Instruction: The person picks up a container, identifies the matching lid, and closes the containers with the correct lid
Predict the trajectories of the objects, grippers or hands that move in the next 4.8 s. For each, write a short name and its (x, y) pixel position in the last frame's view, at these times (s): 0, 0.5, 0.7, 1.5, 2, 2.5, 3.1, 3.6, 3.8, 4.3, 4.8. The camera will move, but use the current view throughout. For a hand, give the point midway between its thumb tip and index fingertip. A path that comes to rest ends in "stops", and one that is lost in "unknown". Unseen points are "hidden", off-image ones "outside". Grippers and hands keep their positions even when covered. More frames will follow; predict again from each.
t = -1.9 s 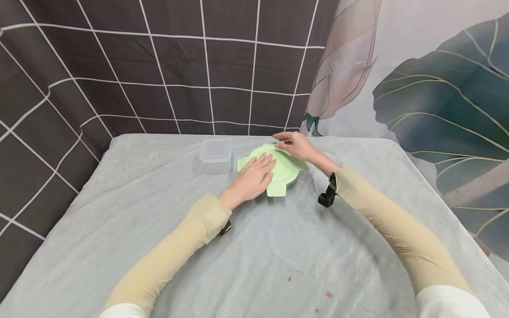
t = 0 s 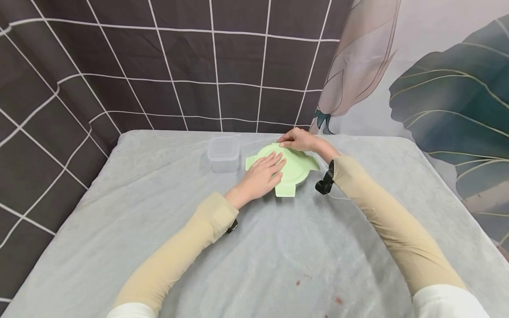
right hand: (282, 144) (282, 144) (282, 144) (282, 143) (296, 143) (309, 150) (308, 154) stops

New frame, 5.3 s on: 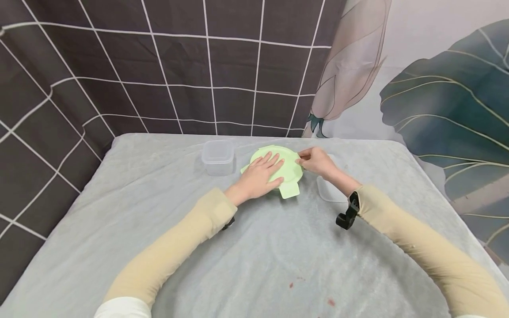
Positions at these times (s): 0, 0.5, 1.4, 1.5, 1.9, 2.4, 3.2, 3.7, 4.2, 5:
right hand: (301, 158) (301, 159) (293, 182) (292, 185) (288, 189) (287, 190) (286, 189) (283, 189) (285, 187) (286, 165)

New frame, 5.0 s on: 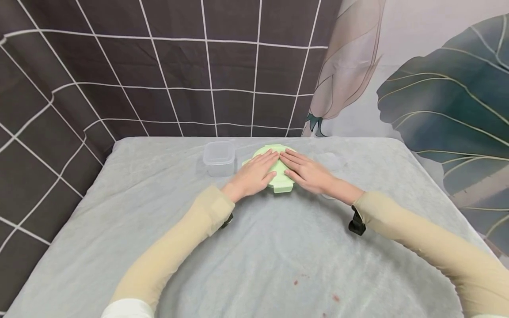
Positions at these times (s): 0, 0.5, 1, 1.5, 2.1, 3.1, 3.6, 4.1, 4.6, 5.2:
left hand: (281, 163) (266, 161) (258, 167) (257, 164) (256, 167) (258, 166) (258, 165) (256, 165) (255, 157) (266, 164)

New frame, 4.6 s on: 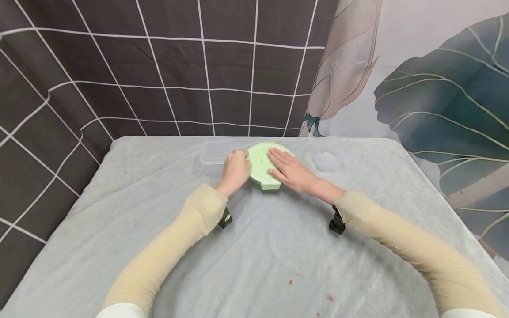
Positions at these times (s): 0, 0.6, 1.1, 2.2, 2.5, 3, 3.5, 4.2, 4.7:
clear square plastic lid: hidden hidden hidden (331, 187) (331, 187) (331, 187) (331, 187) (336, 192) (340, 199)
left hand: (251, 157) (263, 164) (282, 168) (326, 163) (327, 158) (327, 154) (325, 154) (327, 160) (325, 163)
right hand: (272, 162) (270, 162) (292, 172) (342, 172) (345, 175) (344, 178) (342, 181) (348, 183) (353, 187)

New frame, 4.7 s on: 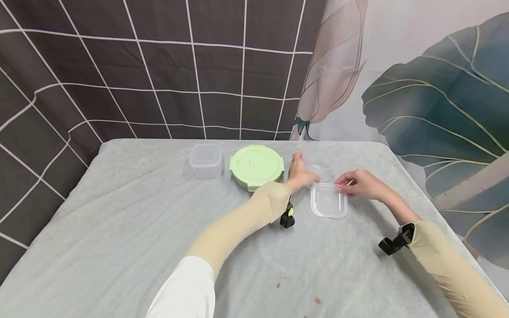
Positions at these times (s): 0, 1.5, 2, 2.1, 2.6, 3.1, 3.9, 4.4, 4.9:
clear square plastic lid: (328, 201) (340, 149) (322, 157) (319, 157) (318, 163) (316, 160) stops
right hand: (341, 189) (363, 151) (347, 146) (345, 147) (338, 156) (338, 166) (315, 146) (312, 152) (310, 153)

